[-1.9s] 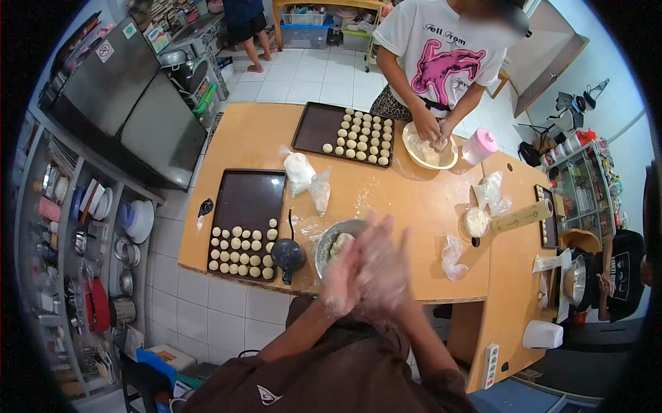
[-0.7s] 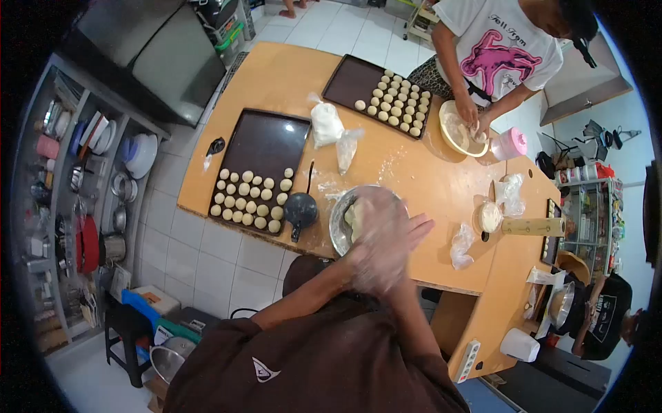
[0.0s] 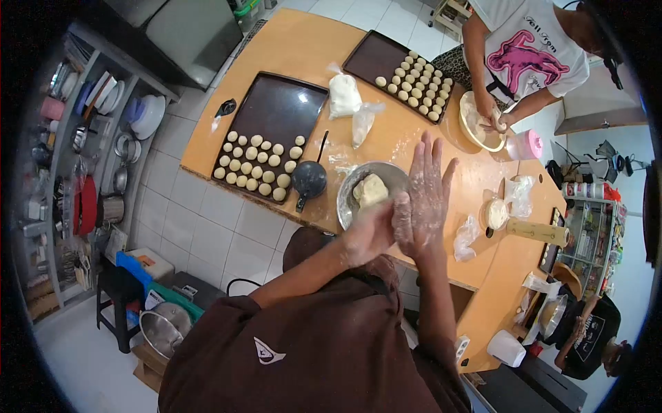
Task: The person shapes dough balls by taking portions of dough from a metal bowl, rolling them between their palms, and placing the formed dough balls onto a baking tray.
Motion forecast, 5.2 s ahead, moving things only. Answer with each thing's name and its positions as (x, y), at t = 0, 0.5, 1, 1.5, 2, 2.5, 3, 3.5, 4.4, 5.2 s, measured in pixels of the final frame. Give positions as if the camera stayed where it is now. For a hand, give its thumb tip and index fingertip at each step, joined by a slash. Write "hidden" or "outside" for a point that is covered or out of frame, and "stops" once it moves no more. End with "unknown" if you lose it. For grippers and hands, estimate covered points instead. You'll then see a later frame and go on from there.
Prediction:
left hand: (388, 192)/(411, 184) (382, 179)/(408, 172) (356, 174)/(388, 169) (353, 174)/(394, 165) (324, 168)/(382, 167) (341, 183)/(390, 177) (364, 179)/(390, 175) (382, 182)/(409, 180) (374, 184)/(406, 181) (357, 188)/(379, 196)
right hand: (377, 199)/(394, 159) (364, 185)/(390, 159) (339, 206)/(339, 164) (318, 221)/(316, 184) (351, 194)/(360, 149) (330, 231)/(325, 189) (358, 216)/(362, 173) (341, 246)/(340, 203) (369, 223)/(380, 181) (387, 189)/(405, 152)

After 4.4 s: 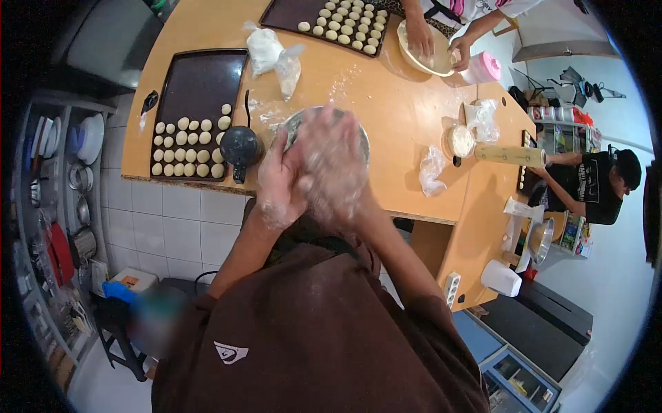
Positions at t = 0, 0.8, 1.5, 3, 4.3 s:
small dough ball: hidden (289, 165) (285, 146) (204, 116) (213, 110)
left hand: (287, 131)/(336, 119) (279, 142)/(307, 143) (269, 142)/(290, 134) (209, 117)/(204, 111) (215, 111)/(215, 102)
right hand: (297, 178)/(296, 125) (309, 132)/(323, 85) (290, 160)/(290, 134) (306, 179)/(302, 161) (342, 179)/(341, 168)

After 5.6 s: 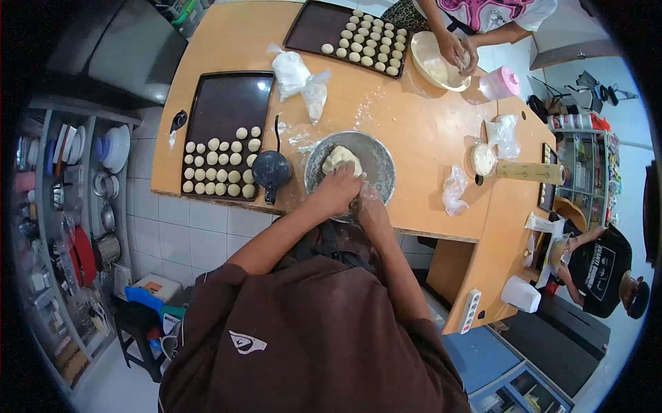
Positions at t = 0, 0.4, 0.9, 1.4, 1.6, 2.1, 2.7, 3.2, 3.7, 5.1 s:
small dough ball: hidden hidden (353, 217) (371, 192) (367, 192) (358, 193) (357, 209) (355, 228) (373, 208) hidden
left hand: (343, 197)/(359, 175) (348, 190)/(362, 175) (349, 190)/(361, 172) (335, 195)/(358, 167) (333, 194)/(358, 167) (339, 183)/(359, 168) (336, 187)/(360, 170) (338, 192)/(359, 173) (383, 181)/(392, 183) (363, 177)/(392, 174)
right hand: (358, 200)/(361, 187) (358, 204)/(358, 197) (356, 212)/(357, 206) (371, 196)/(374, 181) (359, 196)/(363, 181) (352, 197)/(360, 188) (360, 197)/(361, 192) (361, 231)/(363, 213) (370, 209)/(372, 207) (333, 207)/(354, 160)

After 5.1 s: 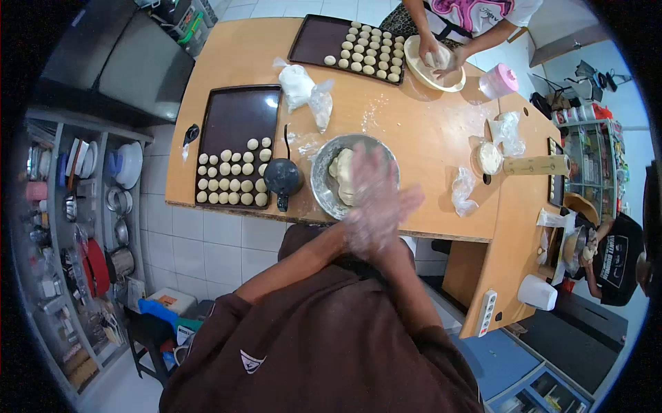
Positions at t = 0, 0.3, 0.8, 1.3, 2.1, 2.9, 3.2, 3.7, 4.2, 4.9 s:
left hand: (370, 176)/(399, 173) (370, 162)/(399, 158) (373, 168)/(404, 167) (360, 150)/(402, 158) (379, 154)/(409, 151) (358, 153)/(394, 143) (341, 143)/(373, 121) (356, 153)/(392, 152) (335, 140)/(385, 142) (352, 147)/(382, 141)
right hand: (342, 203)/(359, 157) (343, 216)/(346, 167) (382, 188)/(394, 132) (412, 191)/(396, 146) (340, 207)/(370, 155) (318, 191)/(344, 146) (328, 202)/(337, 152) (346, 173)/(375, 129) (341, 200)/(351, 144) (343, 191)/(360, 142)

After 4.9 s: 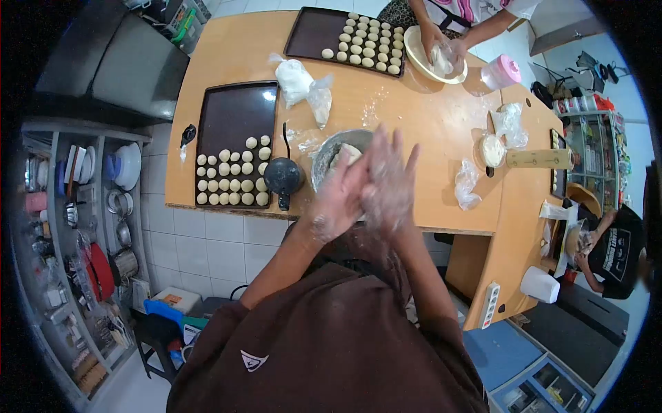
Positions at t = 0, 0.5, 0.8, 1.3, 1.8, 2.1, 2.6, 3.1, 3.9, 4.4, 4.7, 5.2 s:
left hand: (354, 151)/(385, 141) (357, 146)/(384, 136) (351, 148)/(382, 136) (362, 173)/(385, 145) (357, 156)/(386, 143) (368, 163)/(390, 153) (354, 149)/(385, 140) (346, 151)/(375, 131) (338, 165)/(372, 135) (357, 154)/(390, 143) (336, 174)/(364, 135) (343, 150)/(383, 140)
right hand: (346, 195)/(362, 144) (330, 222)/(337, 158) (338, 211)/(348, 158) (340, 215)/(354, 152) (359, 191)/(376, 140) (329, 201)/(352, 146) (358, 186)/(372, 138) (316, 215)/(320, 165) (326, 222)/(322, 165) (355, 188)/(363, 130) (333, 204)/(343, 151) (334, 189)/(345, 142)

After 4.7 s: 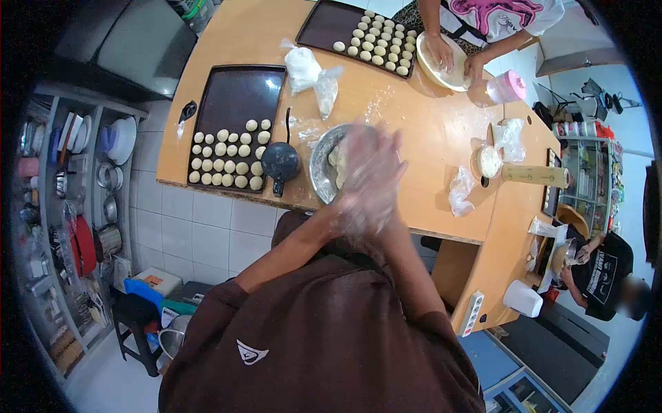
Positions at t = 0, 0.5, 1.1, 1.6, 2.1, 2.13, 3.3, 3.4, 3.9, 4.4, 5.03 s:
small dough ball: hidden hidden hidden hidden (362, 175) (357, 175) (339, 164) (323, 157) (229, 120) (236, 125) (233, 121)
left hand: (341, 161)/(372, 125) (352, 137)/(390, 133) (348, 144)/(382, 142) (342, 140)/(374, 134) (346, 156)/(371, 161) (344, 155)/(368, 162) (335, 165)/(341, 159) (319, 159)/(322, 150) (236, 123)/(229, 117) (240, 129)/(236, 121) (214, 148)/(207, 138)
right hand: (335, 190)/(352, 137) (337, 176)/(352, 131) (333, 211)/(341, 144) (345, 197)/(358, 137) (387, 149)/(395, 119) (392, 150)/(397, 121) (347, 177)/(352, 151) (348, 173)/(355, 148) (362, 196)/(366, 181) (367, 202)/(371, 190) (381, 209)/(385, 195)

